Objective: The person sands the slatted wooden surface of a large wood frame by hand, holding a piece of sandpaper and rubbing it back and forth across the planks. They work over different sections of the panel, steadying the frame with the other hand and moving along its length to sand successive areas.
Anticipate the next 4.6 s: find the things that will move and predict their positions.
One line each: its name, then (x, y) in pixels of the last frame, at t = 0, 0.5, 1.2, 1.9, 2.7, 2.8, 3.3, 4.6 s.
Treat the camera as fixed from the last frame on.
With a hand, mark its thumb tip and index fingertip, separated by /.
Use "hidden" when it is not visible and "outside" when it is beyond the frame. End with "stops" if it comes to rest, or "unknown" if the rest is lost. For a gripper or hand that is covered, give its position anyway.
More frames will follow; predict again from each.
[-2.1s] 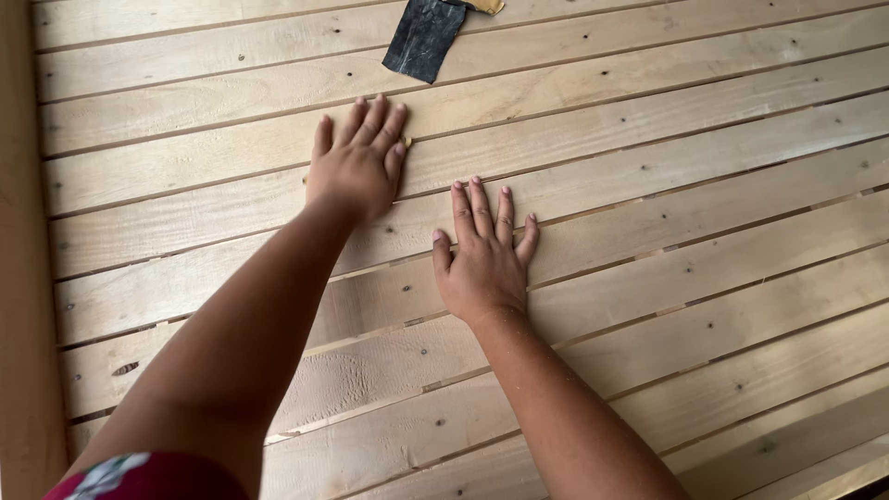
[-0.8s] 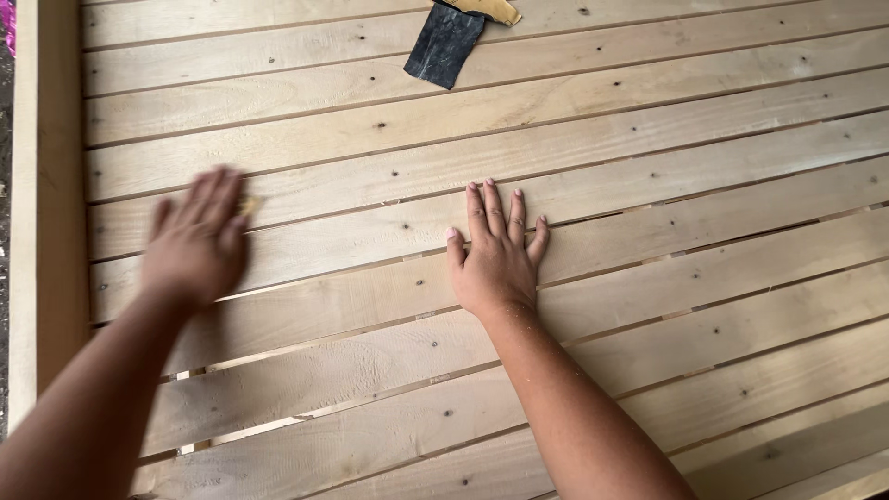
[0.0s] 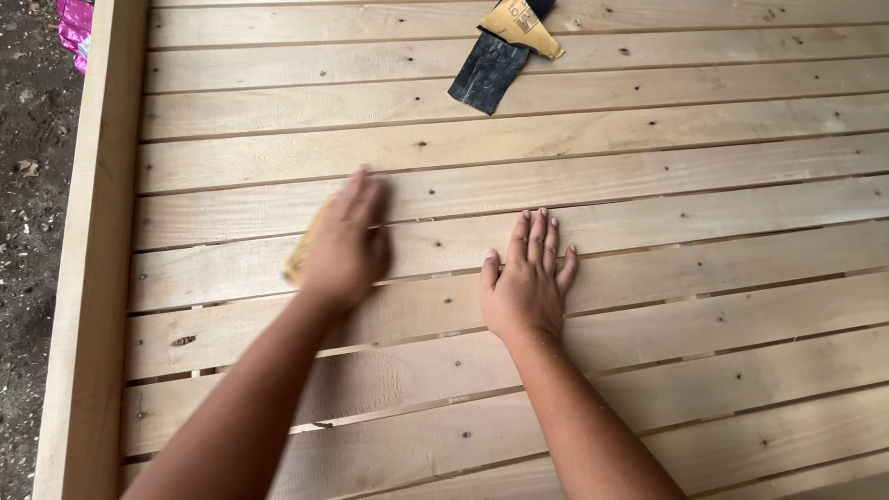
small folded tan sandpaper piece: (314, 242) (260, 224) (188, 200) (258, 178) (231, 193) (204, 200) (349, 222) (448, 355)
left hand: (386, 223)/(382, 173) (248, 201)/(241, 227) (222, 187)/(214, 227) (298, 181)/(282, 210) (277, 194)/(270, 217) (233, 191)/(225, 223) (381, 235)/(366, 250) (474, 368)/(467, 375)
right hand: (493, 254)/(531, 211) (493, 254)/(531, 210) (491, 255)/(529, 213) (493, 256)/(535, 213) (495, 255)/(536, 212) (493, 255)/(535, 211) (503, 251)/(533, 210) (521, 295)/(536, 249)

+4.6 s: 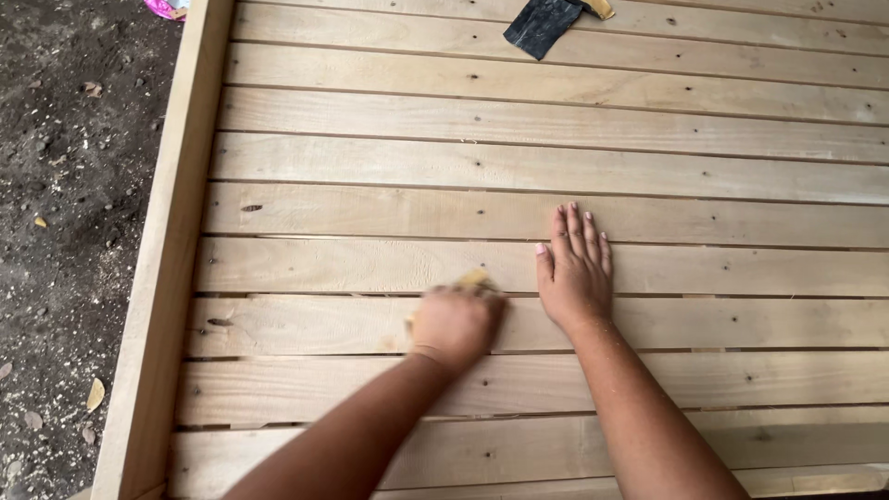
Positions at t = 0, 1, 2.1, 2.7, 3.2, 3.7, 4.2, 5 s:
small folded tan sandpaper piece: (465, 289) (264, 301) (605, 370) (691, 361) (759, 353) (360, 284) (691, 216) (681, 172)
left hand: (487, 303)/(480, 311) (305, 319)/(296, 334) (612, 410)/(586, 404) (417, 452)/(471, 445) (714, 382)/(756, 358) (361, 297)/(389, 259) (679, 234)/(695, 198) (674, 180)/(682, 145)
right hand: (540, 246)/(560, 205) (640, 347)/(677, 316) (739, 397)/(813, 396) (730, 395)/(792, 398) (717, 389)/(757, 387) (665, 335)/(698, 309) (660, 266)/(694, 236) (645, 229)/(686, 204)

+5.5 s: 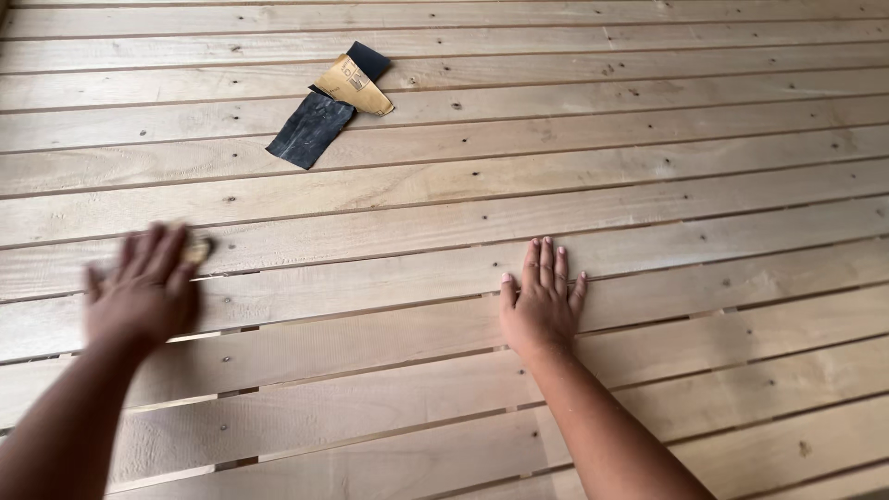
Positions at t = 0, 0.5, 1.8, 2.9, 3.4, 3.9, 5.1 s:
small folded tan sandpaper piece: (186, 256) (502, 211) (241, 243) (178, 266) (185, 287) (180, 293) (247, 263)
left hand: (210, 262)/(208, 218) (497, 229)/(502, 196) (244, 257)/(243, 216) (185, 286)/(157, 260) (184, 288)/(168, 274) (177, 293)/(176, 285) (261, 276)/(246, 270)
right hand: (507, 279)/(539, 241) (499, 280)/(532, 240) (500, 275)/(532, 236) (444, 267)/(479, 228) (391, 274)/(422, 227) stops

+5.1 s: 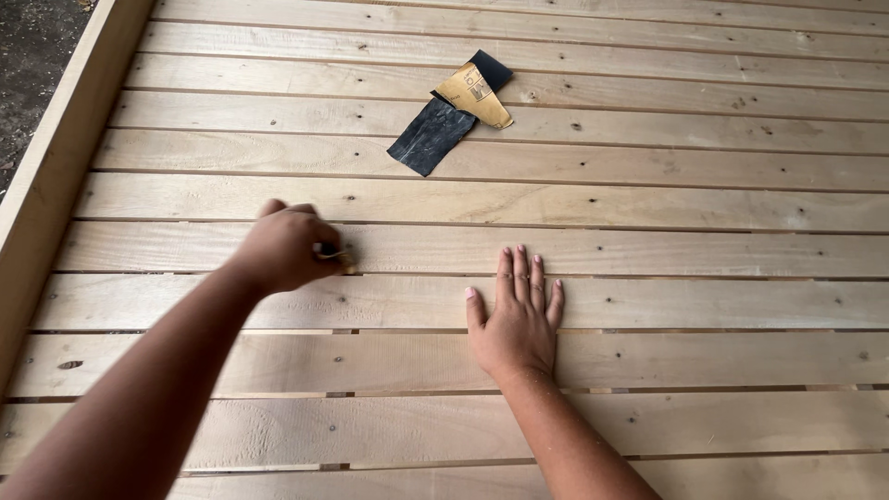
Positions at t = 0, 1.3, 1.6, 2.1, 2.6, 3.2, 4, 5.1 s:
small folded tan sandpaper piece: (338, 256) (349, 250) (355, 251) (433, 244) (187, 253) (451, 250) (350, 241) (527, 265)
left hand: (349, 271)/(336, 262) (354, 269)/(344, 249) (358, 266)/(347, 248) (427, 276)/(422, 227) (225, 270)/(218, 225) (462, 265)/(468, 225) (351, 249)/(346, 208) (518, 278)/(523, 239)

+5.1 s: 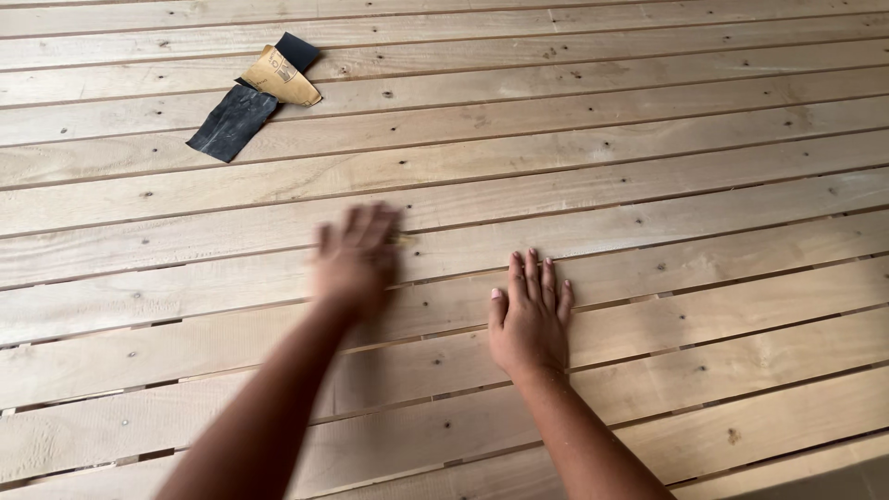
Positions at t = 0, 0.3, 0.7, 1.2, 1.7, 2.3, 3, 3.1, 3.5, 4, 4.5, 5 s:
small folded tan sandpaper piece: (393, 240) (382, 256) (246, 278) (237, 316) (405, 329) (129, 355) (488, 338) (479, 346) (134, 386) (413, 378) (580, 356) (299, 491)
left hand: (384, 254)/(387, 216) (369, 280)/(378, 245) (280, 313)/(249, 272) (258, 330)/(229, 290) (435, 353)/(410, 300) (177, 364)/(116, 335) (526, 384)/(517, 321) (508, 390)/(504, 327) (165, 419)/(151, 353) (424, 434)/(448, 368) (571, 396)/(595, 354) outside
right hand: (499, 294)/(519, 254) (507, 290)/(521, 251) (502, 287)/(517, 249) (500, 283)/(516, 247) (489, 282)/(516, 244) (488, 281)/(515, 243) (535, 270)/(527, 249) (534, 281)/(526, 261) (492, 373)/(512, 331) (573, 418)/(609, 386) (572, 423)/(598, 396) (588, 413)/(619, 390)

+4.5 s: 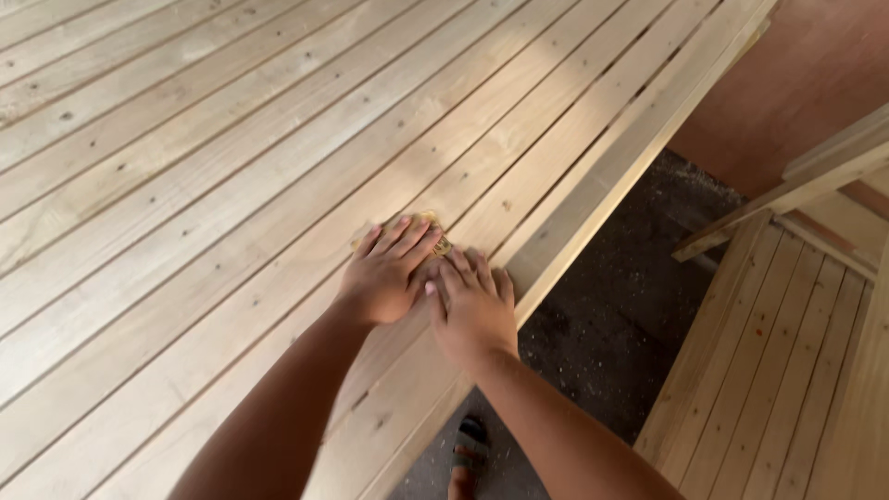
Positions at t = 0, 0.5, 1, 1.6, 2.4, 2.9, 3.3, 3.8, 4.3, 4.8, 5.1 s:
small folded tan sandpaper piece: (417, 237) outside (423, 287) (346, 355) (344, 444) (288, 406) (249, 380) (206, 351) (416, 173) (303, 233) hidden
left hand: (428, 271)/(429, 229) outside/(320, 484) (423, 331)/(437, 297) (374, 409)/(381, 361) (352, 468)/(375, 430) (496, 302)/(512, 274) (477, 197)/(491, 170) (231, 365)/(216, 344) (454, 210)/(440, 167) (360, 250)/(321, 221) (175, 366)/(88, 397)
right hand: (433, 286)/(444, 256) (430, 268)/(450, 239) (469, 276)/(490, 234) (465, 266)/(489, 227) (469, 271)/(481, 232) (527, 255)/(522, 228) (533, 243)/(538, 213) (491, 243)/(515, 207) (504, 208)/(523, 175) (437, 154)/(449, 121) (406, 148)/(415, 119)

